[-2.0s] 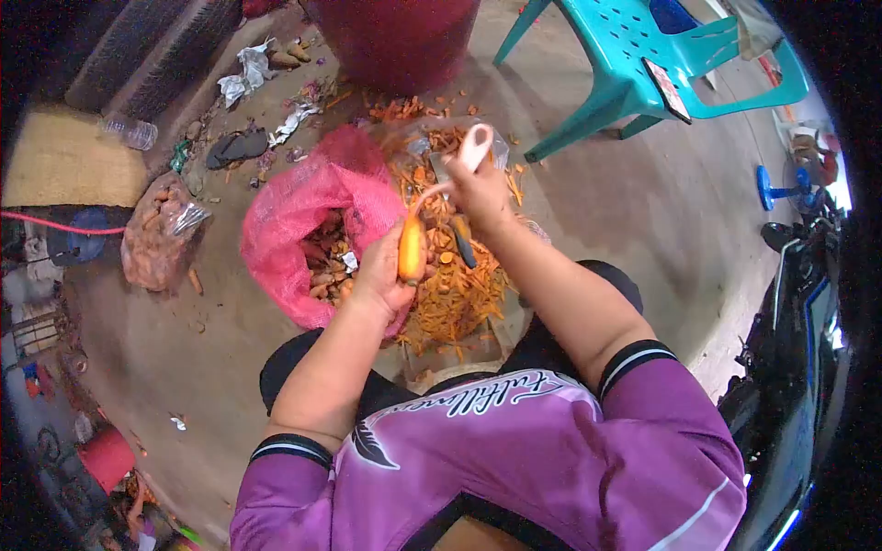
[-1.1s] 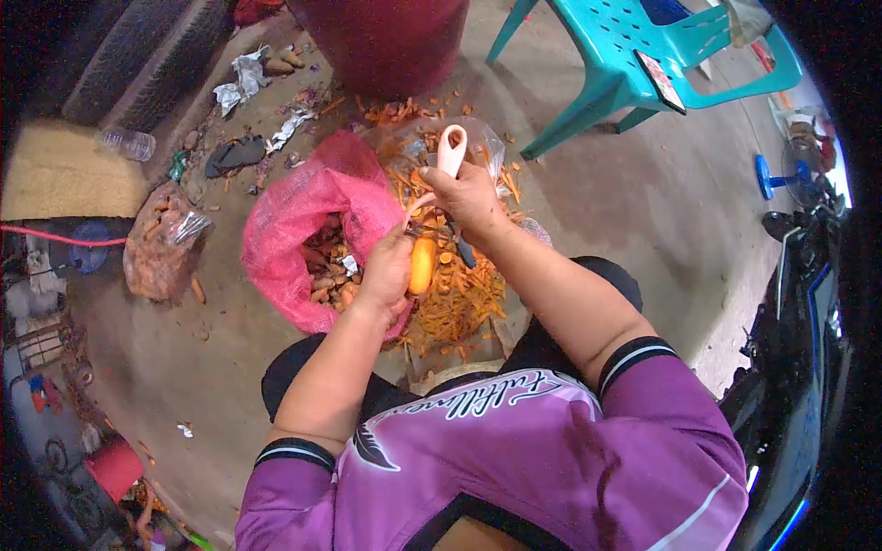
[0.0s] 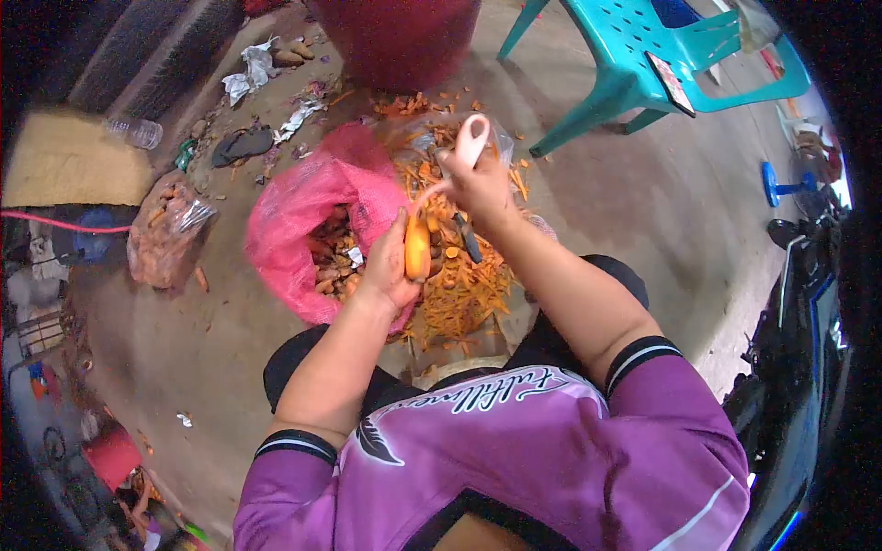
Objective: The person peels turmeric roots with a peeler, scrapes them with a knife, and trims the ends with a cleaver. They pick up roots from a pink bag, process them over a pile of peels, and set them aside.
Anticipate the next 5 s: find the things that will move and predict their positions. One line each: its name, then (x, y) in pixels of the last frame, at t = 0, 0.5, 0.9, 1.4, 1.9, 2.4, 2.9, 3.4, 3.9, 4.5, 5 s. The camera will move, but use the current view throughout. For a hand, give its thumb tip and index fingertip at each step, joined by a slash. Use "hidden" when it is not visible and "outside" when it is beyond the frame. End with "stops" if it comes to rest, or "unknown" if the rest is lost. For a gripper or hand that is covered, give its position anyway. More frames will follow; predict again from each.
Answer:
pale pink Y-shaped peeler: (462, 163) (442, 190) (449, 179) (473, 153) (479, 151) (471, 159) (463, 162) (461, 172) (472, 158) (448, 151) (412, 190)
large black-handled knife: (463, 229) (463, 229) (463, 229) (463, 229) (463, 229) (463, 229) (463, 229) (463, 229) (463, 229) (463, 229) (444, 181)
short tapered orange root: (418, 248) (411, 232) (418, 251) (424, 246) (435, 241) (428, 232) (425, 236) (430, 237) (413, 215) (422, 234) (338, 222)
left hand: (401, 214)/(429, 214) (401, 212)/(424, 211) (409, 210)/(434, 211) (415, 211)/(445, 221) (449, 237)/(446, 225) (449, 239)/(432, 225) (428, 241)/(416, 225) (436, 234)/(419, 230) (401, 199)/(400, 198) (442, 244)/(437, 220) (354, 225)/(348, 214)
right hand: (444, 155)/(448, 166) (419, 189)/(425, 204) (429, 178)/(435, 192) (464, 136)/(463, 146) (466, 136)/(469, 148) (455, 148)/(458, 158) (444, 161)/(454, 172) (444, 167)/(451, 179) (464, 144)/(464, 155) (435, 149)/(436, 162) (454, 212)/(463, 201)

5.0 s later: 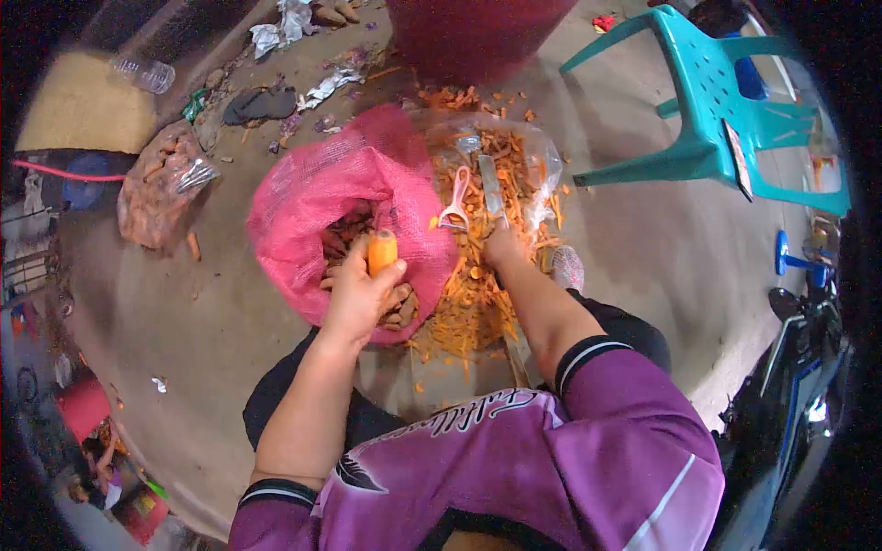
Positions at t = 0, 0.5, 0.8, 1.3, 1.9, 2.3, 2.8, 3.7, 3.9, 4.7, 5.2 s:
pale pink Y-shaped peeler: (456, 201) (456, 201) (456, 201) (456, 201) (456, 201) (456, 201) (456, 201) (456, 201) (456, 201) (492, 213) (562, 248)
large black-handled knife: (493, 204) (506, 211) (468, 270) (434, 297) (440, 293) (475, 242) (463, 280) (521, 218) (497, 210) (526, 280) (526, 280)
short tapered orange root: (382, 253) (418, 288) (463, 344) (468, 347) (466, 321) (466, 304) (462, 314) hidden hidden hidden hidden
long curved orange root: hidden hidden hidden hidden hidden hidden hidden hidden hidden (394, 269) (463, 321)
left hand: (403, 263)/(395, 243) (440, 295)/(430, 281) (484, 367)/(477, 337) (479, 373)/(476, 344) (479, 354)/(481, 319) (468, 324)/(467, 292) (479, 334)/(480, 308) (369, 276)/(361, 282) (391, 299)/(378, 286) (390, 284)/(396, 243) (460, 298)/(451, 278)
right hand: (491, 235)/(502, 223) (501, 219)/(510, 234) (487, 375)/(506, 298) (473, 383)/(490, 308) (472, 343)/(495, 322) (480, 323)/(519, 280) (483, 326)/(509, 299) (519, 235)/(528, 240) (477, 229)/(489, 221) (481, 207)/(480, 209) (560, 230)/(547, 229)

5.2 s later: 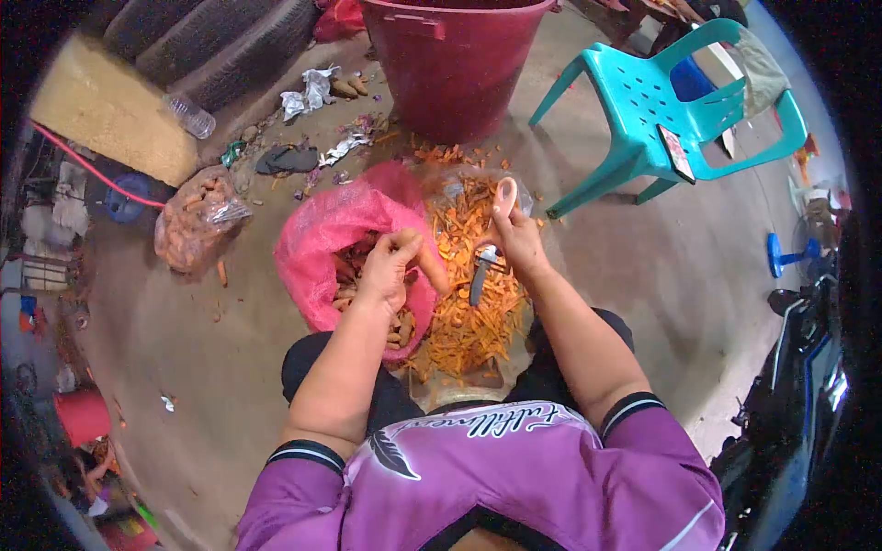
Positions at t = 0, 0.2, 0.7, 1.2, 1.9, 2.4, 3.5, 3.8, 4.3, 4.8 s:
pale pink Y-shaped peeler: (499, 220) (514, 192) (474, 196) (513, 177) (488, 199) (479, 209) (502, 189) (488, 197) (496, 195) (509, 190)
long curved orange root: (426, 259) (428, 215) (445, 224) (464, 237) (459, 250) (457, 250) (466, 251) (444, 248) (455, 252) (461, 250)
left hand: (420, 237)/(417, 233) (423, 222)/(432, 219) (433, 219)/(456, 221) (449, 230)/(468, 238) (445, 231)/(467, 228) (451, 231)/(472, 220) (450, 242)/(468, 245) (435, 233)/(456, 235) (445, 238)/(468, 239) (449, 240)/(469, 243)
right hand: (495, 207)/(492, 215) (521, 176)/(512, 183) (460, 181)/(464, 191) (504, 161)/(505, 172) (482, 184)/(482, 196) (474, 193)/(477, 202) (495, 176)/(497, 184) (482, 179)/(486, 192) (484, 184)/(487, 195) (501, 179)/(504, 187)

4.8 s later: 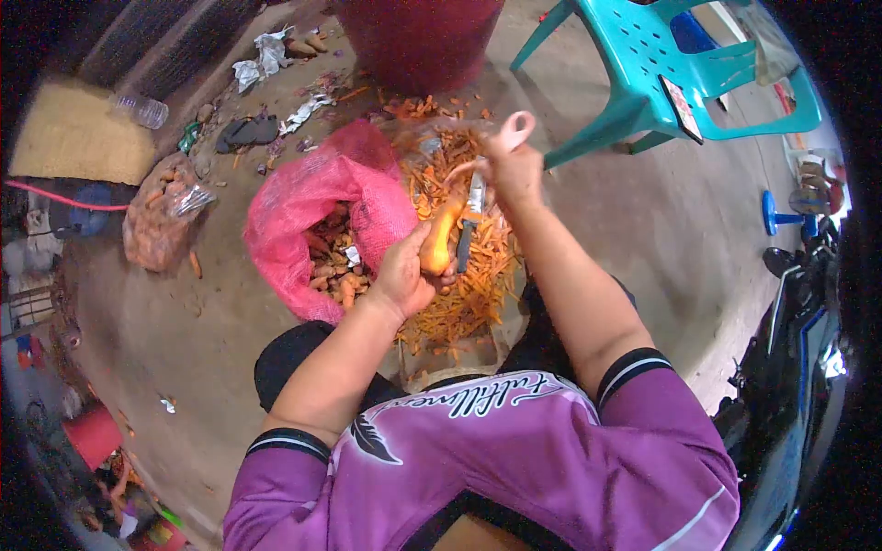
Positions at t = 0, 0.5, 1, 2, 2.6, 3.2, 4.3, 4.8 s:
pale pink Y-shaped peeler: (495, 153) (469, 171) (465, 175) (472, 163) (498, 152) (451, 186) (451, 188) (475, 162)
long curved orange root: (441, 234) (431, 243) (430, 244) (427, 238) (429, 229) (427, 241) (422, 249) (423, 239)
right hand: (485, 142)/(489, 151) (458, 159)/(464, 167) (453, 162)/(461, 169) (459, 151)/(467, 159) (487, 133)/(487, 141) (431, 176)/(440, 180) (437, 172)/(442, 176) (471, 138)/(469, 147)

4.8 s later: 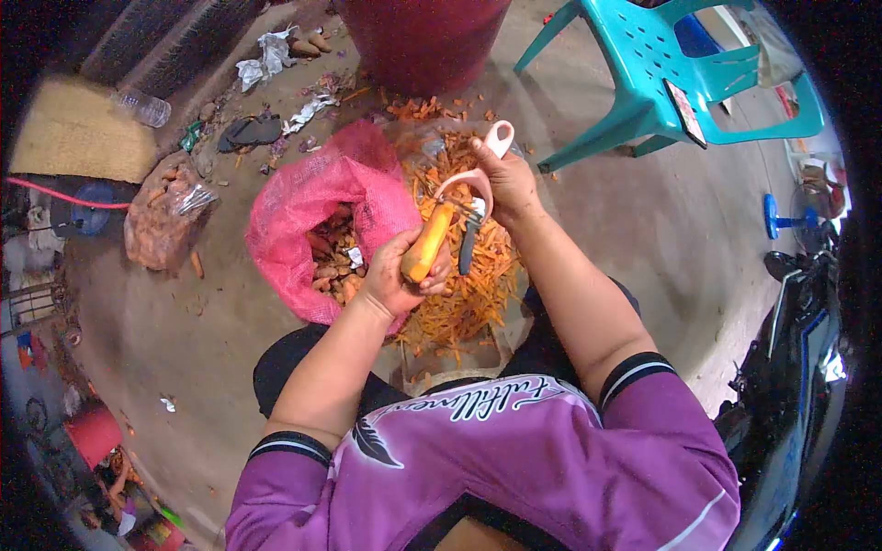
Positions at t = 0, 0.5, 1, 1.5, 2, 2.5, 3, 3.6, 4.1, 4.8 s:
pale pink Y-shaped peeler: (481, 165) (480, 163) (509, 151) (493, 154) (460, 182) (452, 205) (479, 166) (478, 171) (480, 167) (443, 204)
long curved orange root: (429, 242) (428, 244) (440, 244) (435, 239) (420, 252) (426, 267) (430, 257) (433, 258) (424, 251) (416, 239)
left hand: (420, 227)/(443, 237) (416, 228)/(448, 225) (424, 229)/(451, 227) (421, 230)/(444, 217) (406, 216)/(434, 210) (422, 228)/(450, 233) (424, 227)/(450, 235) (428, 231)/(451, 232) (418, 226)/(440, 220) (407, 219)/(431, 217)
right hand: (477, 141)/(475, 149) (469, 149)/(469, 157) (489, 135)/(493, 143) (483, 141)/(486, 148) (460, 161)/(463, 166) (434, 192)/(449, 198) (467, 149)/(476, 160) (471, 149)/(474, 156) (466, 152)/(468, 158) (425, 198)/(439, 205)

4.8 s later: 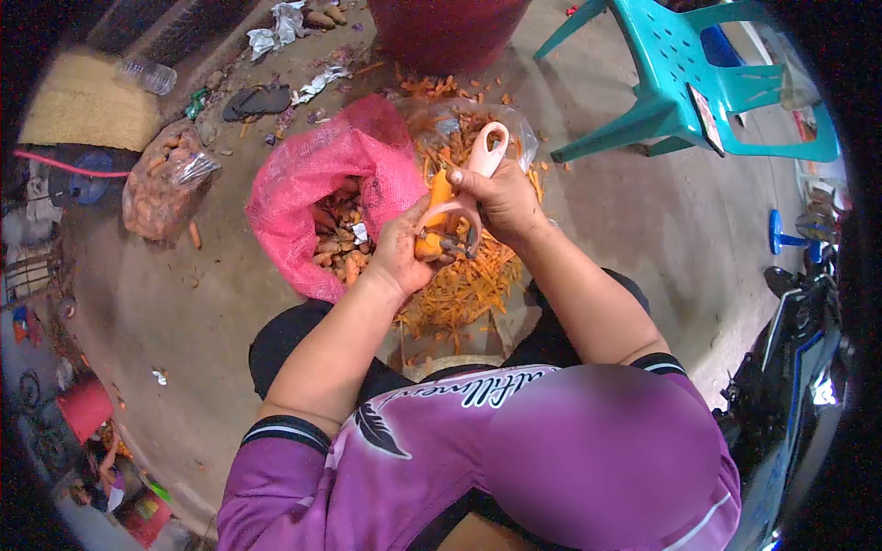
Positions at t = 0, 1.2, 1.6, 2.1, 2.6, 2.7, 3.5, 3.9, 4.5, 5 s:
pale pink Y-shaped peeler: (471, 182) (510, 151) (516, 145) (496, 165) (505, 143) (493, 150) (500, 146) (432, 161) (432, 161) hidden
large black-handled knife: (473, 237) (473, 237) (473, 237) (473, 237) (473, 237) (473, 237) (473, 237) (484, 189) (479, 164) (440, 162)
long curved orange root: (434, 218) (444, 215) (446, 213) (437, 221) (425, 214) (419, 224) (425, 251) (377, 228) (370, 183) (439, 225)
left hand: (427, 195)/(452, 195) (460, 225)/(456, 200) (456, 227)/(449, 202) (443, 230)/(440, 211) (433, 225)/(432, 205) (428, 219)/(430, 199) (421, 221)/(456, 229) (372, 210)/(381, 212) (336, 187)/(352, 187) (424, 239)/(434, 226)
right hand: (450, 175)/(463, 184) (502, 121)/(497, 135) (497, 128)/(501, 135) (487, 138)/(486, 151) (494, 121)/(493, 133) (489, 123)/(486, 136) (481, 133)/(490, 141) (468, 196)/(483, 198) (484, 168)/(483, 172) (469, 206)/(465, 190)

